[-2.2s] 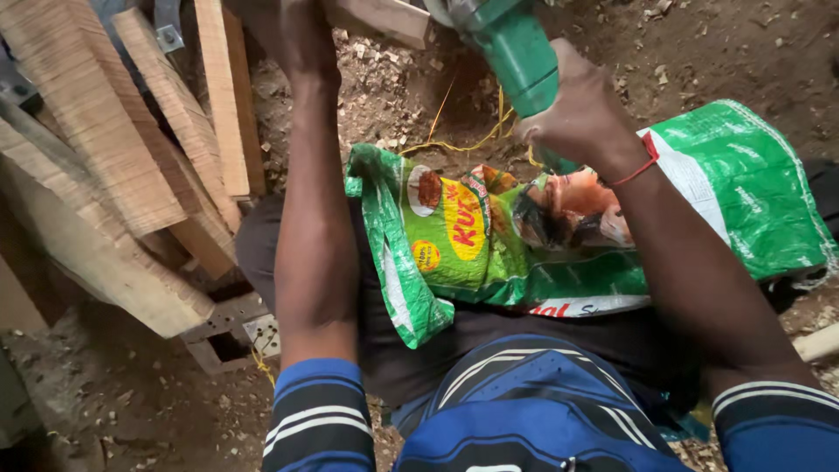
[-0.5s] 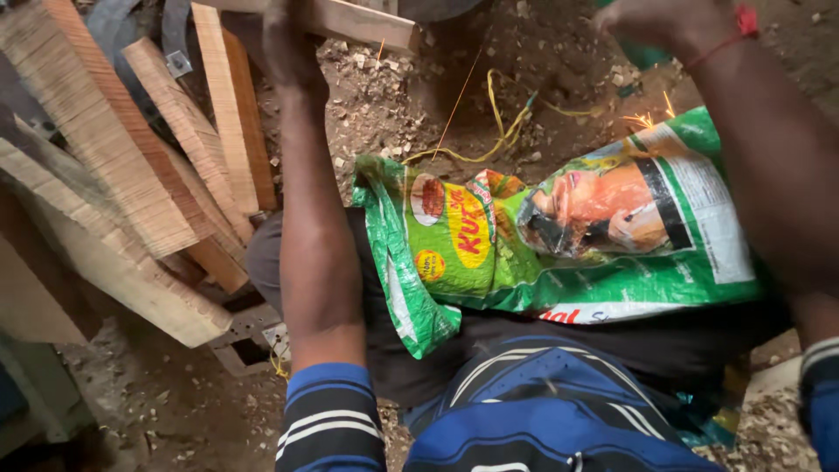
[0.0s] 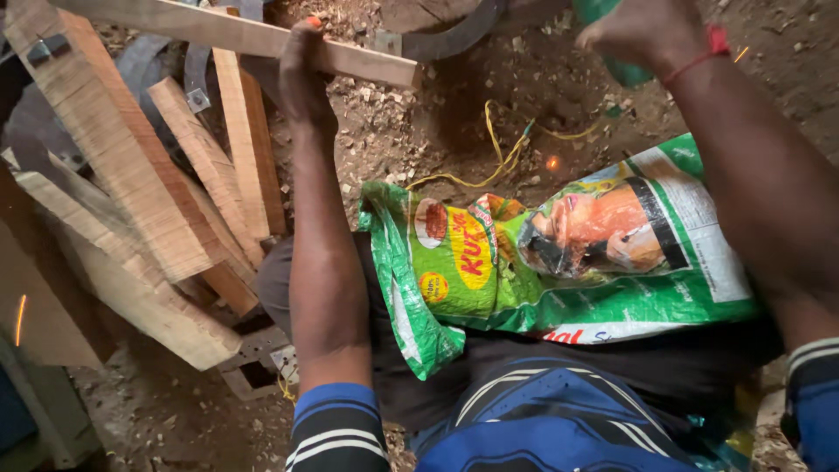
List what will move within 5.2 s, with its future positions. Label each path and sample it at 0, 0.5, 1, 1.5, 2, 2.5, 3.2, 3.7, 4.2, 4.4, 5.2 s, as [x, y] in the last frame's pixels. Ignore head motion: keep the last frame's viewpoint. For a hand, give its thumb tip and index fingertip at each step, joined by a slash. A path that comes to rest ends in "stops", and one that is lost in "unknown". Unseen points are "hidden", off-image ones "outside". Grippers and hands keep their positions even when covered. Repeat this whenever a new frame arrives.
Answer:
green angle grinder: [610, 33] [610, 23] [606, 25] [585, 38] [540, 63] [592, 16] [551, 40] [590, 3] [578, 17] [539, 67] outside
wooden board with curved blade: [249, 37] [249, 37] [254, 33] [275, 62] [260, 56] [236, 31] [225, 25] [229, 24] [231, 23] [235, 20] [239, 59]
left hand: [308, 29]/[254, 25] [311, 28]/[233, 27] [314, 28]/[240, 24] [298, 34]/[304, 28] [292, 32]/[300, 26] [301, 22]/[254, 24] [304, 28]/[235, 17] [305, 24]/[248, 19] [319, 27]/[249, 16] [321, 24]/[250, 14] [401, 67]/[331, 36]
right hand: [583, 48]/[617, 28] [590, 44]/[625, 31] [590, 46]/[619, 29] [583, 88]/[612, 22] [568, 122]/[581, 45] [576, 54]/[608, 14] [564, 114]/[586, 67] [587, 54]/outside [573, 77]/[602, 20] [551, 134]/[567, 84] [628, 25]/[646, 25]

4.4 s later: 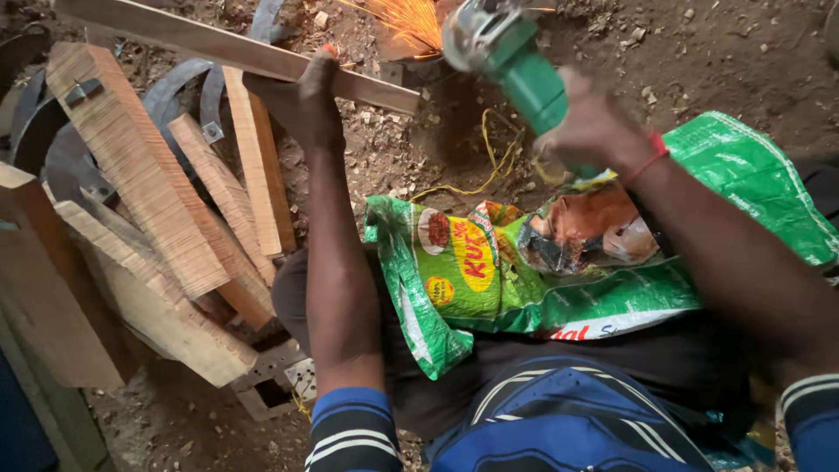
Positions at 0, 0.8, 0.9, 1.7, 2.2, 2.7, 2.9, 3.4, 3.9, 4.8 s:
green angle grinder: [527, 79] [618, 13] [635, 21] [612, 41] [564, 81] [558, 70] [557, 80] [545, 80] [587, 46] [560, 46]
wooden board with curved blade: [249, 55] [257, 83] [433, 181] [567, 229] [557, 225] [556, 226] [560, 224] [559, 225] [563, 226] [571, 228]
left hand: [325, 53]/[262, 49] [401, 83]/[337, 59] [476, 141]/[429, 112] [587, 239]/[598, 227] [574, 235]/[584, 225] [577, 237]/[585, 225] [574, 239]/[582, 223] [577, 222]/[583, 215] [578, 229]/[586, 216] [599, 230]/[607, 219]
right hand: [543, 139]/[555, 92] [606, 36]/[622, 36] [626, 50]/[635, 44] [607, 81]/[630, 51] [612, 124]/[593, 88] [594, 123]/[587, 72] [590, 126]/[579, 73] [581, 128]/[579, 61] [603, 94]/[611, 22] [586, 92]/[595, 33]

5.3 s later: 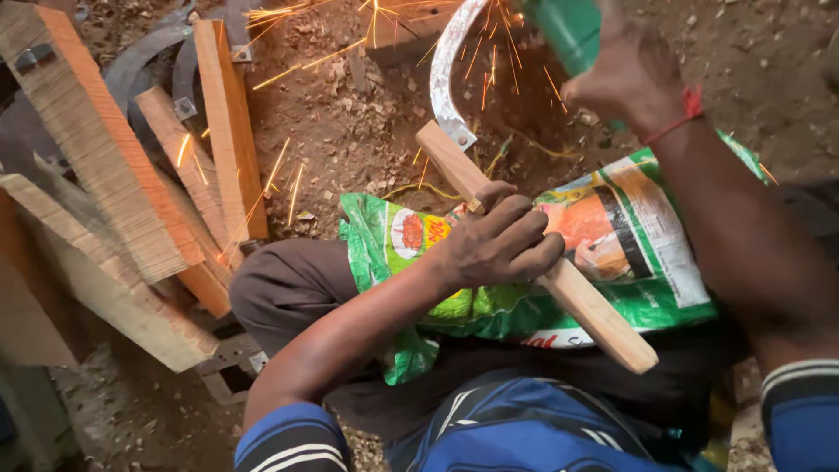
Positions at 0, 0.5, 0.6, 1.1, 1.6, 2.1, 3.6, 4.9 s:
green angle grinder: [570, 29] [569, 43] [556, 46] [524, 96] [527, 76] [611, 19] [522, 63] [542, 46]
wooden board with curved blade: [535, 245] [535, 244] [533, 243] [519, 246] [522, 251] [479, 247] [193, 62] [197, 66]
left hand: [552, 250]/[557, 239] [554, 251]/[558, 240] [559, 249]/[558, 241] [541, 255]/[548, 246] [542, 255]/[547, 244] [476, 197]/[441, 168] [205, 45]/[174, 27] [200, 44]/[201, 43]
right hand: [580, 79]/[596, 18] [570, 95]/[588, 36] [567, 98]/[585, 35] [567, 149]/[555, 102] [567, 139]/[567, 83] [604, 85]/[622, 47] [533, 126]/[544, 76] [534, 78]/[560, 62]

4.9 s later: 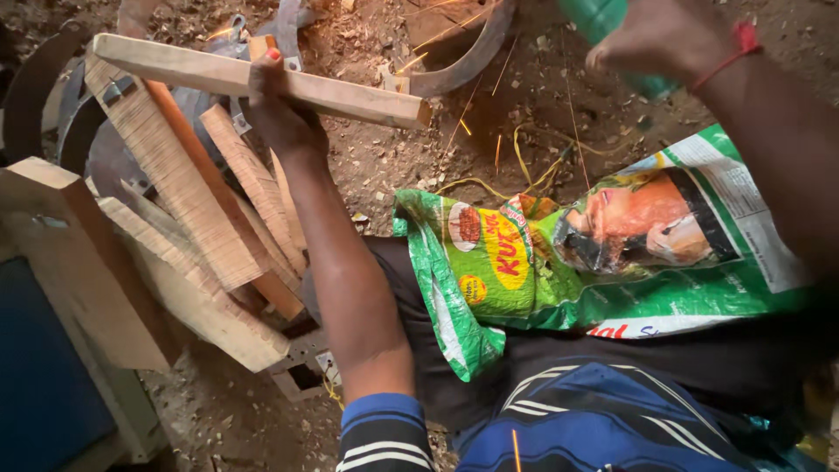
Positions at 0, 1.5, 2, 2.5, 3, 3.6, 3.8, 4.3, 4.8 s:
green angle grinder: [603, 24] [569, 44] [604, 23] [588, 14] [580, 40] [588, 39] [651, 33] [634, 51] [604, 71]
wooden board with curved blade: [262, 81] [268, 79] [269, 78] [269, 76] [266, 75] [272, 71] [264, 65] [584, 212] [598, 221]
left hand: [265, 60]/[264, 58] [269, 61]/[270, 55] [265, 56]/[270, 51] [274, 57]/[274, 59] [273, 58]/[268, 52] [283, 54]/[259, 43] [288, 53]/[256, 44] [601, 208]/[607, 199] [613, 226]/[628, 215]
right hand: [596, 59]/[624, 38] [593, 106]/[607, 54] [595, 58]/[622, 29] [582, 45]/[607, 21] [591, 94]/[607, 53] [594, 83]/[613, 36] [616, 43]/[632, 13] [667, 104]/[659, 60] [641, 125]/[630, 80]

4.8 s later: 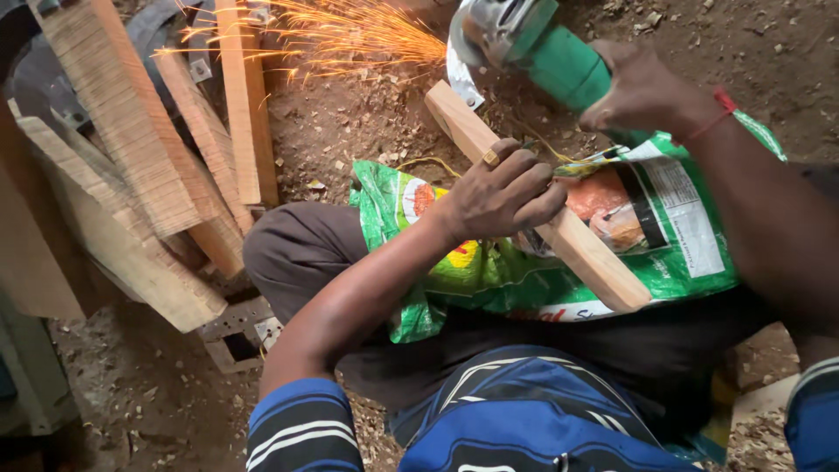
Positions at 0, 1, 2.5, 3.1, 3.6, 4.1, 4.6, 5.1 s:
green angle grinder: [557, 63] [610, 21] [654, 4] outside outside outside outside outside
wooden board with curved blade: [535, 197] [520, 195] [170, 53] outside outside outside hidden hidden
left hand: [550, 204]/[561, 190] [533, 188]/[536, 166] [212, 16]/[105, 22] outside outside outside [27, 374]/outside outside
right hand: [586, 119]/[580, 75] [613, 78]/[631, 45] [629, 38]/[642, 14] outside outside unknown

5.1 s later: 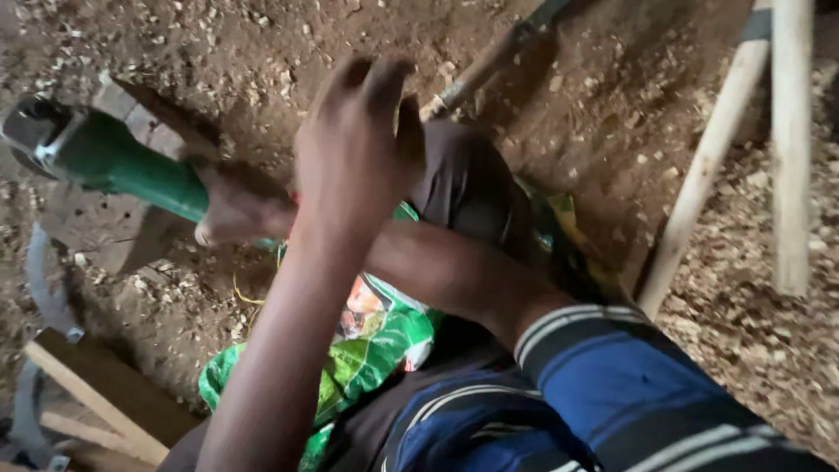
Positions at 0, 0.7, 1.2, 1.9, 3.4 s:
green angle grinder: [125, 164] [120, 178] [97, 161] [155, 178] [208, 68]
long knife with wooden handle: [514, 42] [518, 33] outside [454, 171] [261, 315]
left hand: [401, 105]/[404, 74] [440, 120]/[425, 116] [414, 32]/[406, 43] [371, 368]/[362, 358] [366, 421]/[350, 414]
right hand: [247, 211]/[240, 200] [261, 233]/[251, 220] [248, 224]/[237, 209] [211, 207]/[199, 193] [223, 120]/[205, 86]

